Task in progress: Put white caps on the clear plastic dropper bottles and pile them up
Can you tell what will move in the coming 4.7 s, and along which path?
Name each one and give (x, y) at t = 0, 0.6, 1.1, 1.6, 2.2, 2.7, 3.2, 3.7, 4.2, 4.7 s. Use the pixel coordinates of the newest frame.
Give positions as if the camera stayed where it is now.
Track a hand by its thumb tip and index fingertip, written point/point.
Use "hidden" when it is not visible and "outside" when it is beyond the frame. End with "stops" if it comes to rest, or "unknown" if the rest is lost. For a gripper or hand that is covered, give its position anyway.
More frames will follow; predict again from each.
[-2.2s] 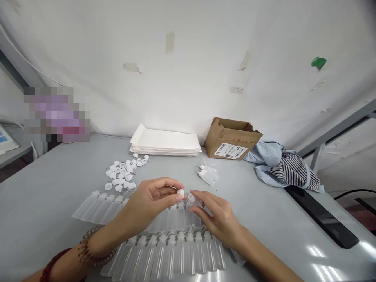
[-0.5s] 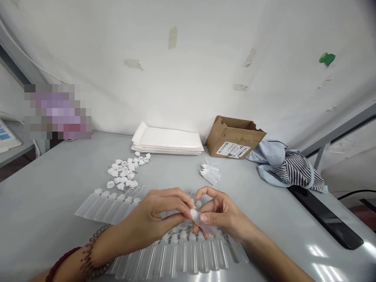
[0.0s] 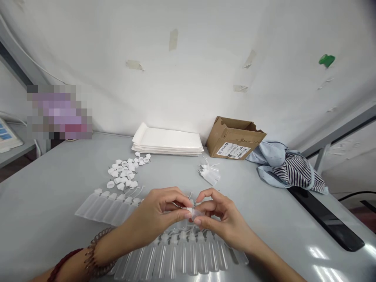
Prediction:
clear plastic dropper bottle: (199, 215) (199, 210) (198, 209) (198, 212) (202, 211) (198, 213) (199, 211) (201, 206) (217, 166) (217, 171)
small white cap: (189, 211) (191, 206) (189, 207) (190, 209) (189, 211) (189, 212) (188, 211) (189, 205) (209, 162) (211, 164)
left hand: (192, 211)/(194, 213) (192, 208)/(193, 199) (191, 207)/(182, 226) (193, 206)/(184, 226) (184, 215)/(182, 224) (192, 210)/(185, 229) (187, 214)/(182, 224) (183, 207)/(189, 208) (151, 172)/(156, 172) unknown
right hand: (193, 221)/(197, 205) (195, 213)/(200, 203) (198, 213)/(194, 212) (200, 216)/(194, 218) (199, 214)/(196, 210) (199, 216)/(194, 213) (200, 214)/(191, 209) (198, 210)/(194, 202) (221, 172)/(217, 166) (216, 173)/(213, 166)

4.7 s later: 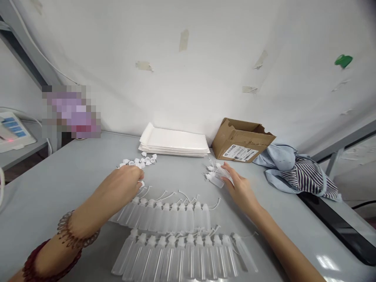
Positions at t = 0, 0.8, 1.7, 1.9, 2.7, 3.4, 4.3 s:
small white cap: hidden (151, 174) (155, 174) (164, 177) (191, 199) (193, 201) (194, 204)
right hand: (223, 176)/(220, 168) (207, 231)/(202, 205) (212, 233)/(200, 204) (212, 227)/(203, 198) (213, 250)/(208, 203) (218, 229)/(206, 203) (208, 242)/(200, 242)

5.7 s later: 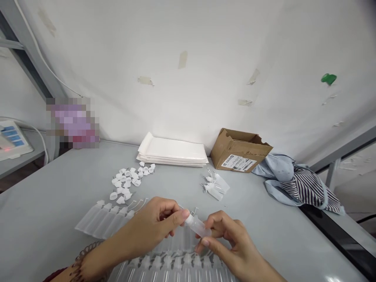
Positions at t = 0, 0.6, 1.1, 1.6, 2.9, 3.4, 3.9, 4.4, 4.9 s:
clear plastic dropper bottle: (199, 227) (202, 231) (203, 229) (204, 223) (204, 225) (206, 225) (204, 226) (206, 233) (213, 211)
small white cap: (188, 218) (189, 226) (189, 227) (190, 222) (191, 228) (191, 227) (193, 228) (193, 230) (202, 204)
left hand: (190, 213)/(179, 230) (192, 224)/(180, 245) (192, 226)/(176, 245) (190, 214)/(183, 241) (193, 223)/(187, 244) (193, 226)/(188, 246) (190, 234)/(194, 239) (191, 233)/(190, 236) (164, 187)/(166, 188)
right hand: (203, 237)/(205, 234) (208, 242)/(197, 225) (210, 235)/(196, 225) (211, 230)/(201, 215) (213, 229)/(203, 218) (216, 230)/(205, 220) (212, 219)/(208, 237) (203, 241)/(199, 225) (211, 212)/(208, 208)

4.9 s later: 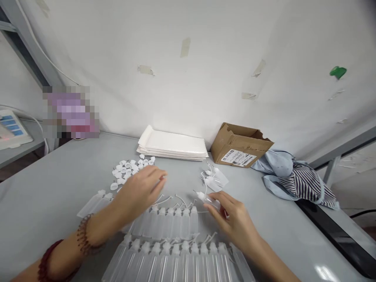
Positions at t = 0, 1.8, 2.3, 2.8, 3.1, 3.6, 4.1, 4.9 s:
clear plastic dropper bottle: (211, 202) (221, 185) (226, 181) (224, 184) stops
small white cap: (201, 196) (213, 178) (219, 177) stops
clear plastic dropper bottle: (194, 222) (194, 222) (194, 222) (194, 222) (195, 220) (199, 214) (202, 212) (208, 219)
small white cap: hidden hidden hidden hidden hidden (161, 191) (161, 187) (188, 214)
left hand: (163, 179)/(166, 180) (146, 181)/(150, 190) (152, 185)/(156, 193) (158, 187)/(158, 196) (159, 188)/(158, 197) (159, 188)/(159, 197) (163, 188)/(164, 189) (197, 221)/(196, 216)
right hand: (209, 203)/(206, 200) (220, 190)/(222, 191) (222, 188)/(224, 189) (195, 235)/(191, 212) (194, 236)/(190, 205) (200, 226)/(197, 200) (204, 225)/(202, 198) (224, 224)/(203, 210)

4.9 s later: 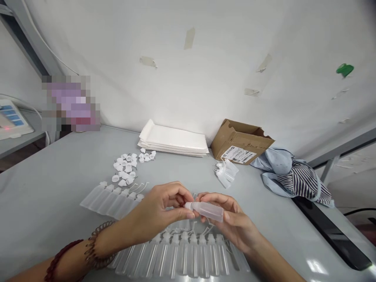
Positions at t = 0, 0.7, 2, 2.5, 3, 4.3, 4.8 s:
clear plastic dropper bottle: (209, 211) (206, 208) (201, 206) (204, 208) (204, 209) (205, 209) (208, 212)
left hand: (197, 213)/(196, 208) (194, 212)/(189, 205) (192, 213)/(185, 206) (194, 214)/(189, 212) (192, 213)/(193, 212) (187, 211)/(191, 211) (197, 205)/(191, 230)
right hand: (224, 216)/(204, 203) (218, 209)/(202, 202) (213, 210)/(206, 212) (210, 213)/(203, 203) (210, 211)/(203, 211) (212, 212)/(208, 206) (213, 219)/(209, 209)

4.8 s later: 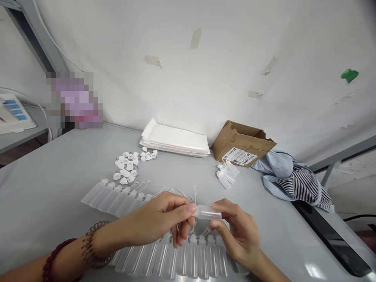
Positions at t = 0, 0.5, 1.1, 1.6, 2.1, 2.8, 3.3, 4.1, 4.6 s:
clear plastic dropper bottle: (209, 213) (208, 214) (207, 218) (206, 216) (204, 215) (216, 181) (226, 181) (219, 185) (219, 185)
small white cap: (193, 210) (194, 214) (192, 220) (191, 218) (191, 218) (208, 177) (219, 174) (214, 178) (214, 178)
left hand: (200, 205)/(193, 230) (198, 216)/(192, 239) (197, 221)/(185, 241) (197, 223)/(189, 245) (191, 225)/(177, 236) (155, 172)/(156, 177) unknown
right hand: (214, 220)/(211, 210) (212, 218)/(209, 210) (211, 220)/(207, 213) (210, 220)/(207, 213) (209, 213)/(205, 213) (220, 185)/(223, 184) (223, 180)/(228, 186) (202, 214)/(199, 205) (186, 235)/(185, 206)

